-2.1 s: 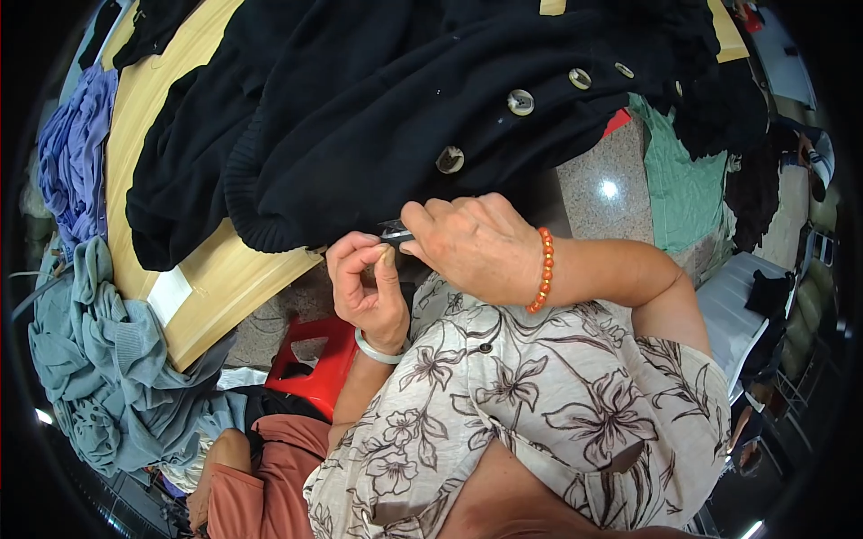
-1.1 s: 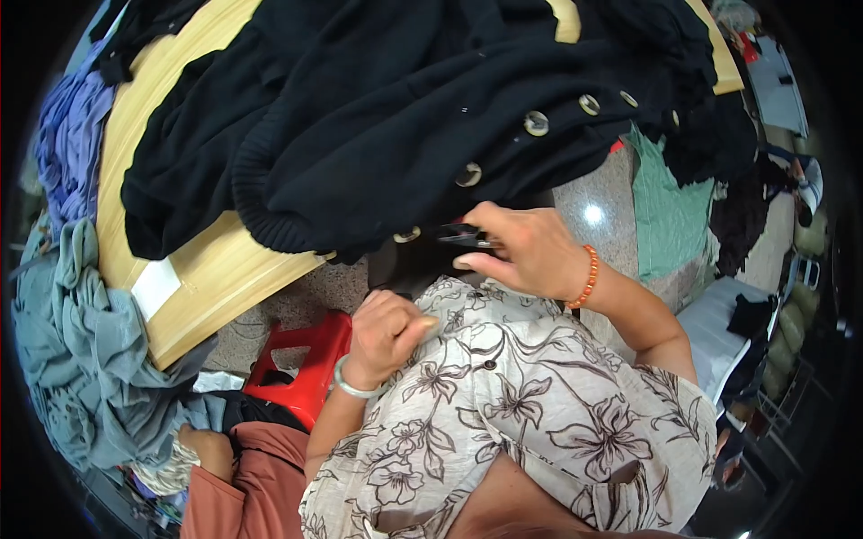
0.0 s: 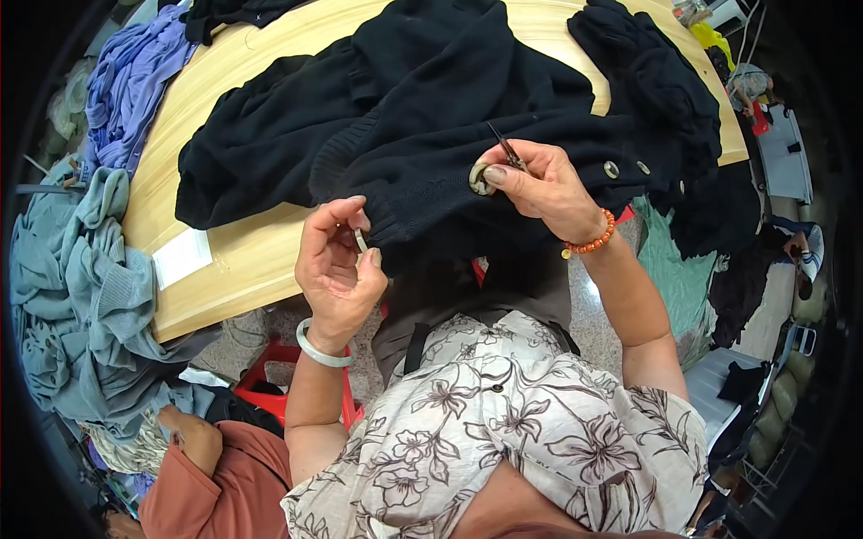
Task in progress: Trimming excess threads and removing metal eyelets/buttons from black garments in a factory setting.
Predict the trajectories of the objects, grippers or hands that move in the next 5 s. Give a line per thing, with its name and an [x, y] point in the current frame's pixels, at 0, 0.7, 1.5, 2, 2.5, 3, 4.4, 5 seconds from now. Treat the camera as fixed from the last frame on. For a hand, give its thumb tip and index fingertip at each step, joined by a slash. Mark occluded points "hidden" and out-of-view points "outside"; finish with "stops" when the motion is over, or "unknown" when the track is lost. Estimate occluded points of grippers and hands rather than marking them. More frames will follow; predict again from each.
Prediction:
black buttoned cardigan: [465, 141] [469, 136] [466, 137] [469, 137] [456, 159] [457, 161] [506, 144] [466, 147]
black thread snips: [508, 150] [523, 134] [518, 132] [519, 140] [513, 193] [401, 265] [410, 269] [445, 231]
left hand: [377, 251]/[357, 197] [376, 250]/[391, 238] [407, 251]/[385, 243] [399, 235]/[385, 217] [388, 270]/[388, 266] [379, 284]/[380, 280] [367, 236]/[373, 218] [387, 247]/[381, 229]
right hand: [490, 173]/[475, 172] [510, 152]/[493, 152] [508, 147]/[492, 148] [508, 157]/[492, 157] [493, 211]/[494, 178] [422, 275]/[424, 254] [408, 276]/[401, 235] [427, 242]/[413, 218]

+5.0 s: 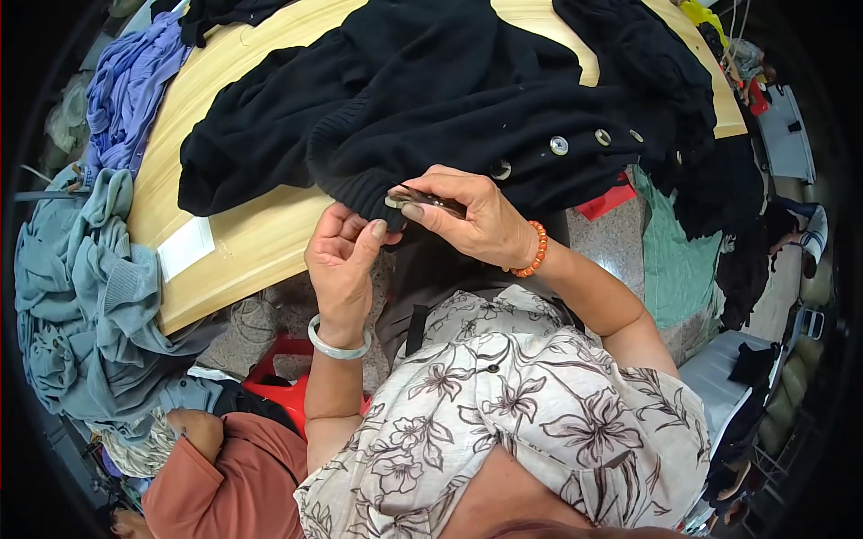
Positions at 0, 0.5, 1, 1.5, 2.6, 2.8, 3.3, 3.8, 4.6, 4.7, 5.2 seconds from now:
black buttoned cardigan: [452, 121] [469, 123] [473, 133] [480, 129] [505, 112] [505, 115] [492, 126] [496, 126] [493, 131] [489, 131] [481, 142]
black thread snips: [431, 201] [410, 234] [562, 177] [546, 165] [546, 159] [542, 162] [521, 195] [473, 190] [516, 205] [490, 196] [529, 222]
left hand: [375, 219]/[370, 203] [323, 238]/[307, 205] [346, 227]/[326, 201] [431, 149]/[429, 146] [471, 173]/[482, 162] [465, 178]/[475, 171] [447, 178]/[450, 172] [450, 178]/[452, 174] [460, 268]/[446, 256] [445, 229]/[447, 204] [403, 227]/[424, 199]
right hand: [414, 212]/[401, 190] [416, 243]/[406, 218] [546, 175]/[539, 164] [530, 174]/[514, 162] [528, 166]/[513, 152] [525, 169]/[510, 157] [515, 210]/[521, 171] [484, 206]/[497, 196] [512, 203]/[522, 173] [504, 197]/[498, 172] [527, 209]/[527, 197]

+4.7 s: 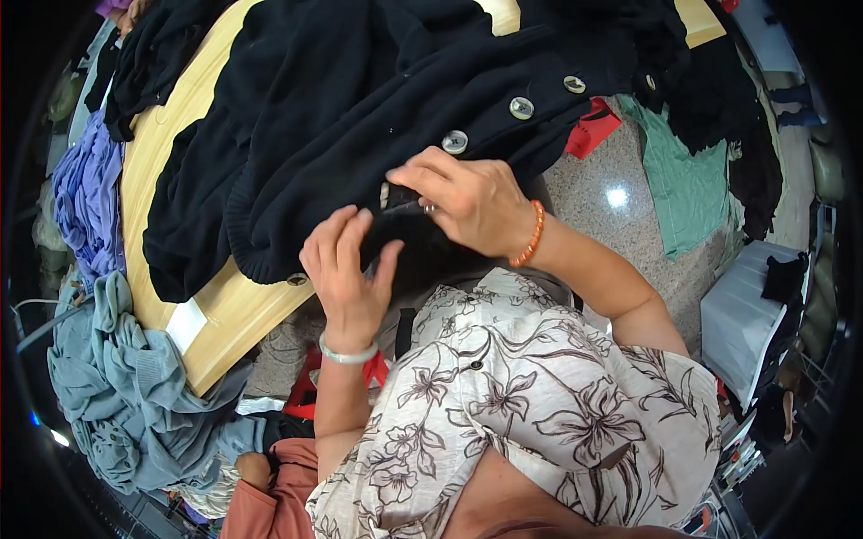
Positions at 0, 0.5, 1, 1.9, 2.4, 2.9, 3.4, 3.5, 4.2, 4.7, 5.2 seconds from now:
black buttoned cardigan: [384, 141] [383, 154] [423, 132] [425, 120] [430, 122] [427, 120] [435, 114] [432, 114] [442, 95] [459, 97] [445, 110]
black thread snips: [415, 206] [470, 218] [403, 240] [520, 140] [513, 141] [514, 142] [514, 154] [514, 157] [553, 144] [553, 143] [569, 160]
left hand: [386, 249]/[373, 230] [351, 256]/[352, 230] [346, 257]/[346, 235] [429, 177]/[424, 139] [458, 187]/[459, 158] [413, 180]/[410, 179] [463, 174]/[465, 154] [451, 176]/[455, 170] [531, 139]/[503, 118] [508, 137]/[513, 131] [491, 139]/[489, 139]
right hand: [434, 199]/[413, 178] [465, 202]/[458, 191] [418, 232]/[420, 221] [485, 151]/[497, 173] [483, 150]/[490, 174] [485, 149]/[493, 173] [496, 155]/[501, 197] [496, 158]/[506, 198] [529, 143]/[522, 148] [529, 144]/[524, 152] [556, 170]/[561, 152]

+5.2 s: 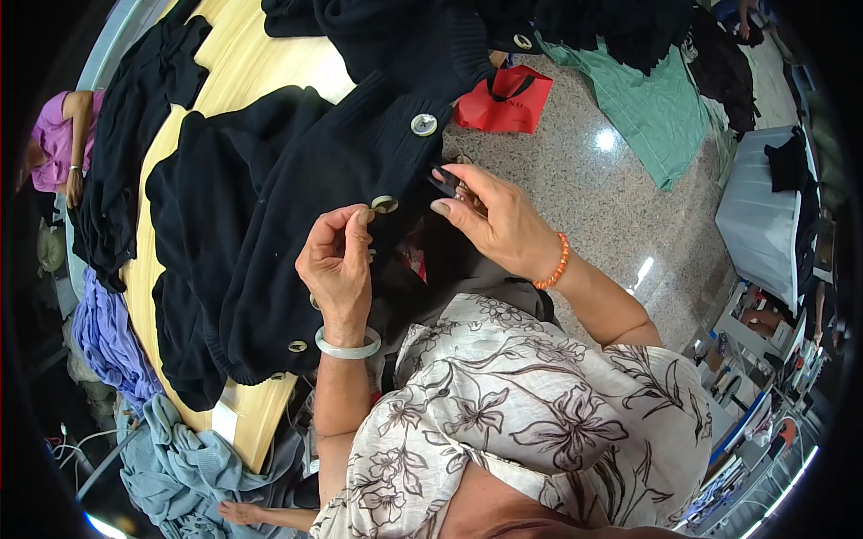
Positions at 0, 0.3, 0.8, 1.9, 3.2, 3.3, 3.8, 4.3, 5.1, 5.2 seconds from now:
black buttoned cardigan: [307, 209] [308, 212] [310, 201] [317, 221] [331, 205] [334, 204] [339, 210] [320, 213] [302, 206] [305, 212]
black thread snips: [452, 187] [399, 215] [387, 206] [415, 223] [424, 229] [423, 231] [440, 176] [459, 113] [466, 108] [468, 108]
left hand: [361, 211]/[363, 208] [364, 211]/[366, 208] [358, 209]/[365, 211] [400, 242]/[398, 244] [415, 244]/[410, 246] [415, 243]/[411, 245] [477, 262]/[463, 256] [423, 164]/[404, 136] [359, 187]/[359, 191] [391, 196]/[379, 196]
right hand: [437, 208]/[444, 180] [412, 231]/[426, 209] [400, 220]/[417, 205] [428, 239]/[447, 220] [440, 240]/[459, 227] [437, 239]/[459, 230] [465, 128]/[469, 136] [434, 125]/[432, 142] [441, 126]/[430, 132] [445, 126]/[433, 129]

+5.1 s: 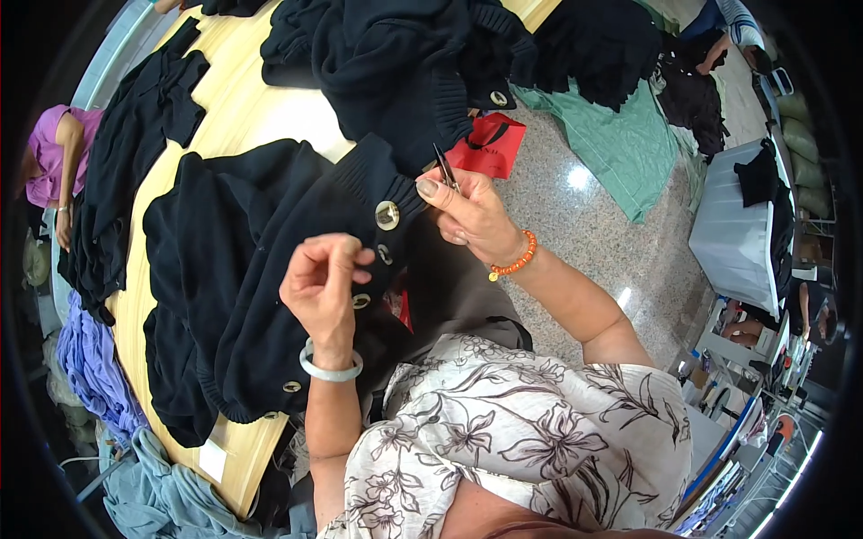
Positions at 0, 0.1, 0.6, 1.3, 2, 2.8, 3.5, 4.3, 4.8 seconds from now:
black buttoned cardigan: [297, 256] [300, 263] [304, 272] [301, 271] [301, 275] [281, 287] [281, 288] [311, 275] [275, 314]
black thread snips: [445, 167] [447, 167] [456, 170] [448, 171] [452, 167] [431, 184] [421, 198] [449, 146] [370, 179]
left hand: [349, 241]/[349, 244] [378, 249]/[367, 249] [415, 231]/[402, 202] [405, 236]/[404, 212] [398, 238]/[397, 236] [391, 233]/[387, 229] [355, 237]/[359, 229] [282, 355]/[238, 338] [251, 399]/[237, 395]
right hand: [422, 184]/[413, 190] [426, 184]/[415, 187] [438, 184]/[426, 188] [431, 181]/[424, 193] [431, 177]/[424, 187] [406, 204]/[402, 206] [396, 212]/[397, 222] [426, 149]/[427, 140] [373, 198]/[357, 169]

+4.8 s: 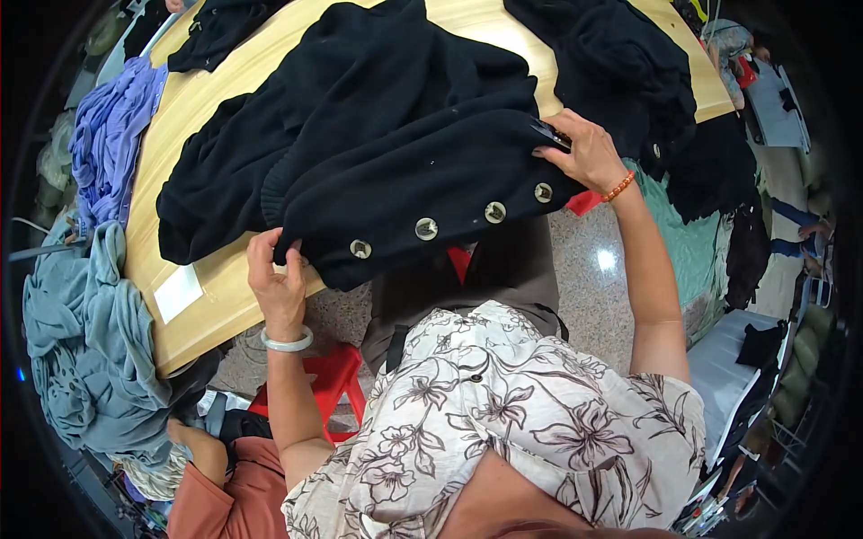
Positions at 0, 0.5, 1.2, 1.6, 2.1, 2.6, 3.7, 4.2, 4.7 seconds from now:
black buttoned cardigan: [411, 175] [404, 103] [342, 99] [423, 89] [339, 75] [276, 134] [558, 57] stops
black thread snips: [550, 135] [539, 32] [516, 87] [513, 89] [506, 93] [399, 86] [642, 72] hidden hidden
black buttoned cardigan: [620, 67] [620, 67] [620, 67] [620, 67] [620, 67] [620, 67] [620, 60] outside outside
left hand: [288, 247]/[279, 233] [260, 137]/[245, 114] [406, 183]/[434, 138] [338, 183]/[355, 136] [214, 75]/[220, 26] [81, 226]/[75, 217] [516, 24]/outside unknown
right hand: [542, 150]/[545, 121] [538, 38]/[538, 17] [500, 99]/[500, 51] [504, 100]/[511, 70] [497, 102]/[499, 68] [406, 89]/[390, 66] [624, 62]/[633, 52] [724, 41]/[741, 34] unknown

